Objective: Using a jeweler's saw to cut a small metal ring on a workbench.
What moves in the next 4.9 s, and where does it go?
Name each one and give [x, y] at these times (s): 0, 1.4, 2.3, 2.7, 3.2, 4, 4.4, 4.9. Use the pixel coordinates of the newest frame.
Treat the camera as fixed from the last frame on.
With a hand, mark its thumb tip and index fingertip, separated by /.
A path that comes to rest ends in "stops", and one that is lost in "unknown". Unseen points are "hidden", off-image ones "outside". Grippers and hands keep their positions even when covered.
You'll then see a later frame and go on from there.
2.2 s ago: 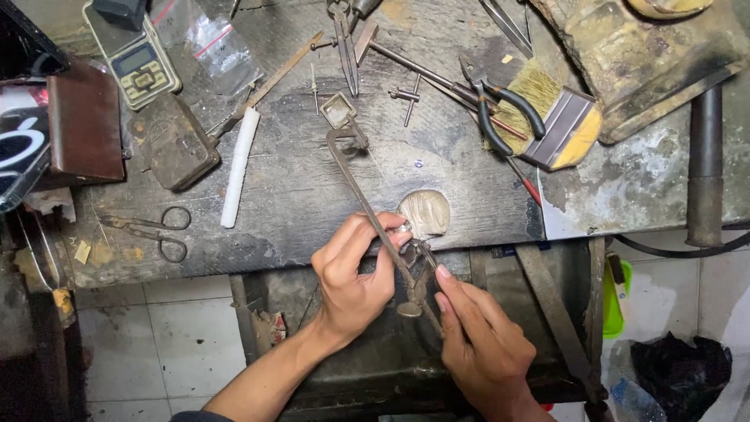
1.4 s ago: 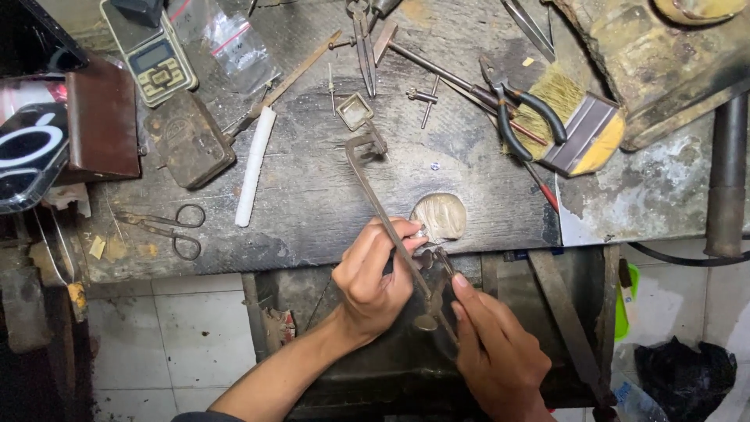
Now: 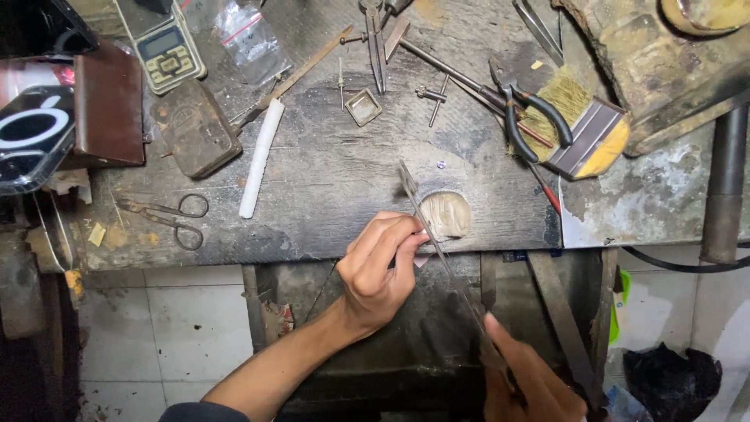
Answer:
metal jeweler's saw: [451, 274] [419, 244] [448, 274] [445, 264] [434, 244] [446, 262] [472, 241] [463, 233]
right hand: [489, 351]/[483, 319] [466, 311]/[463, 286] [494, 357]/[476, 322] [483, 337]/[474, 307] [467, 320]/[466, 290] [485, 345]/[476, 314] [479, 315]/[478, 291] [469, 307]/[470, 282]

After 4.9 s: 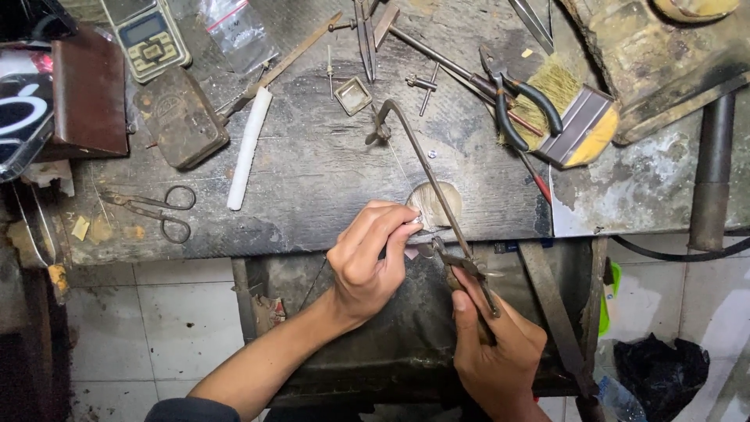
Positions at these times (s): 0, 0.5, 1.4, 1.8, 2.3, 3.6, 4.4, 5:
metal jeweler's saw: [454, 223] [427, 229] [447, 264] [524, 237] [541, 225] [503, 236] [487, 230] [458, 220]
small silver ring: [418, 219] [418, 221] [419, 219] [409, 215] [368, 200] [368, 200] [420, 213] [412, 216]
left hand: [410, 215]/[413, 215] [411, 215]/[412, 218] [410, 214]/[413, 216] [406, 222]/[407, 204] [270, 166]/[237, 158] [350, 202]/[327, 170] [420, 220]/[415, 210] [410, 224]/[403, 210]
right hand: [460, 296]/[461, 271] [455, 300]/[453, 274] [471, 348]/[470, 297] [510, 324]/[521, 297] [507, 323]/[518, 297] [486, 328]/[508, 301] [469, 318]/[473, 299] [455, 299]/[466, 276]

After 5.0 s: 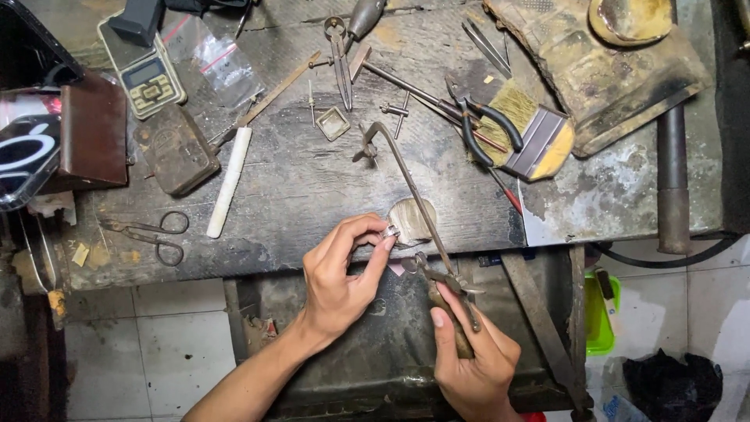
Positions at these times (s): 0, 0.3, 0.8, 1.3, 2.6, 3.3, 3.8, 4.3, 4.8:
metal jeweler's saw: [435, 234] [421, 234] [424, 234] [431, 225] [433, 234] [431, 241] [447, 233] [476, 265] [461, 243]
left hand: [389, 239]/[381, 227] [389, 236]/[382, 230] [391, 235]/[382, 238] stops
right hand: [436, 310]/[445, 287] [434, 311]/[437, 288] [431, 307]/[433, 282] [434, 304]/[439, 282] [434, 306]/[438, 283] [434, 314]/[443, 297] [440, 313]/[443, 286] [467, 353]/[471, 319] [444, 326]/[449, 298]

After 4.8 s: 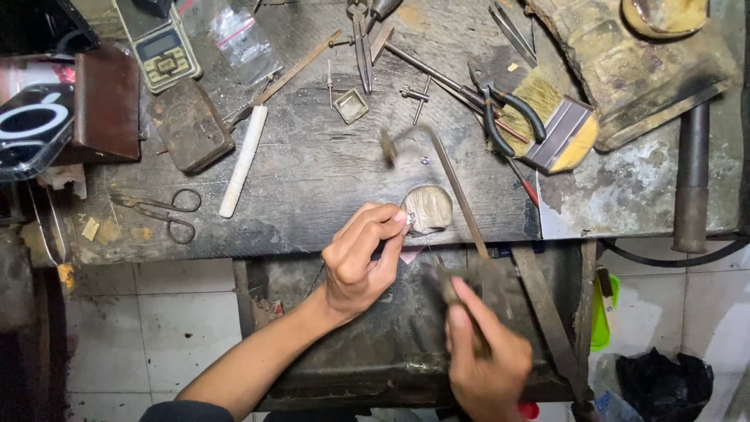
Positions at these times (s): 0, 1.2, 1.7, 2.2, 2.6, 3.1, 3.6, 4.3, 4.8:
metal jeweler's saw: [475, 232] [483, 227] [489, 246] [478, 209] [488, 224] [499, 254] [489, 228] [492, 235] [496, 258]
right hand: [454, 313]/[459, 286] [460, 311]/[462, 281] [475, 330]/[476, 309] [460, 300]/[460, 268] [469, 312]/[469, 281] [476, 342]/[478, 317] [467, 317]/[466, 289] [471, 325]/[472, 294] [476, 350]/[477, 317]

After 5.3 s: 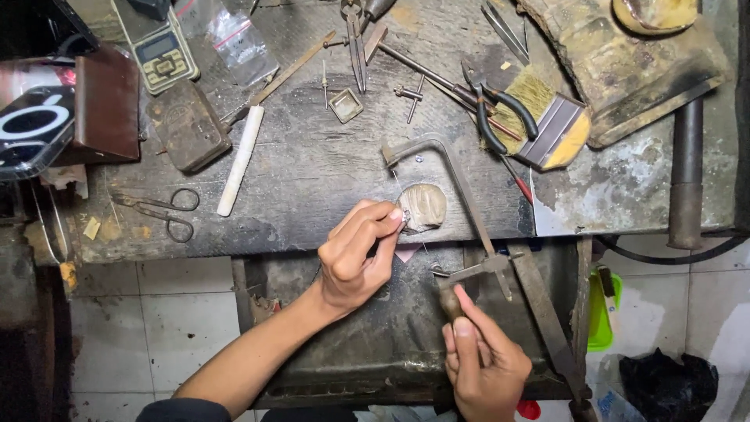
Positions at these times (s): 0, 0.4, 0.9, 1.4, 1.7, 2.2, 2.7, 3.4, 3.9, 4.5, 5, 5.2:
metal jeweler's saw: [482, 232] [479, 240] [488, 241] [442, 261] [467, 253] [500, 248] [416, 286] [448, 269] [519, 239] [428, 237] [401, 222] [403, 215]
small silver ring: [405, 216] [406, 219] [406, 217] [406, 218] [400, 215] [375, 221] [375, 221] [375, 221] [383, 212] [401, 218] stops
white wax stick: [240, 161] [240, 161] [240, 161] [240, 161] [240, 161] [240, 161] [350, 232] [287, 181] [233, 171] stops
left hand: [399, 216]/[393, 224] [399, 220]/[394, 228] [398, 217]/[395, 227] [399, 218]/[396, 226] [398, 223]/[392, 220] [283, 186]/[260, 168] [323, 287]/[335, 275] [279, 233]/[280, 217] [391, 220]/[381, 208] [403, 221]/[394, 216] [396, 221]/[388, 225] [400, 221]/[392, 222]
right hand: [460, 321]/[463, 289] [456, 332]/[459, 298] [467, 331]/[471, 301] [452, 327]/[464, 327] [470, 337]/[508, 300] [441, 350]/[487, 286] [433, 348]/[456, 319] [442, 349]/[456, 331] [471, 333]/[497, 296] [442, 308]/[445, 297] [439, 291]/[436, 269] [437, 291]/[438, 267]

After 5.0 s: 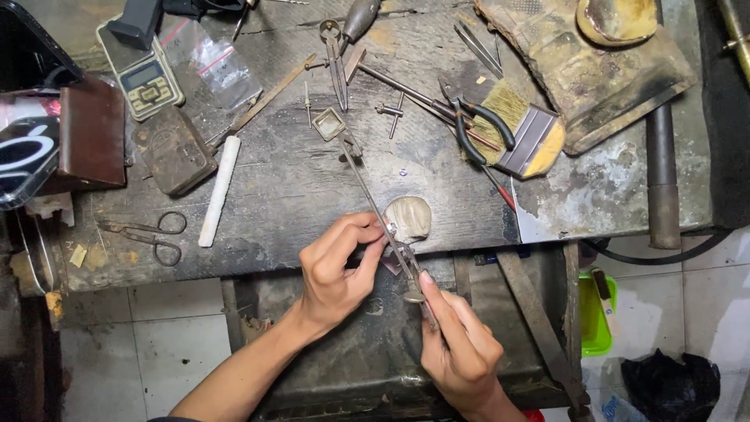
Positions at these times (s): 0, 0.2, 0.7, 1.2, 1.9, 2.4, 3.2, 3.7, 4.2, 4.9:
metal jeweler's saw: [388, 234] [390, 227] [394, 227] [440, 257] [477, 257] [466, 233] [461, 241] [468, 251] [453, 235] [454, 248]
right hand: [429, 302]/[425, 280] [427, 302]/[426, 277] [426, 302]/[427, 279] [448, 328]/[450, 312] [467, 346]/[468, 318] [445, 318]/[447, 288] [450, 328]/[442, 295] [456, 336]/[451, 306] [443, 326]/[437, 290] [439, 338]/[434, 302]

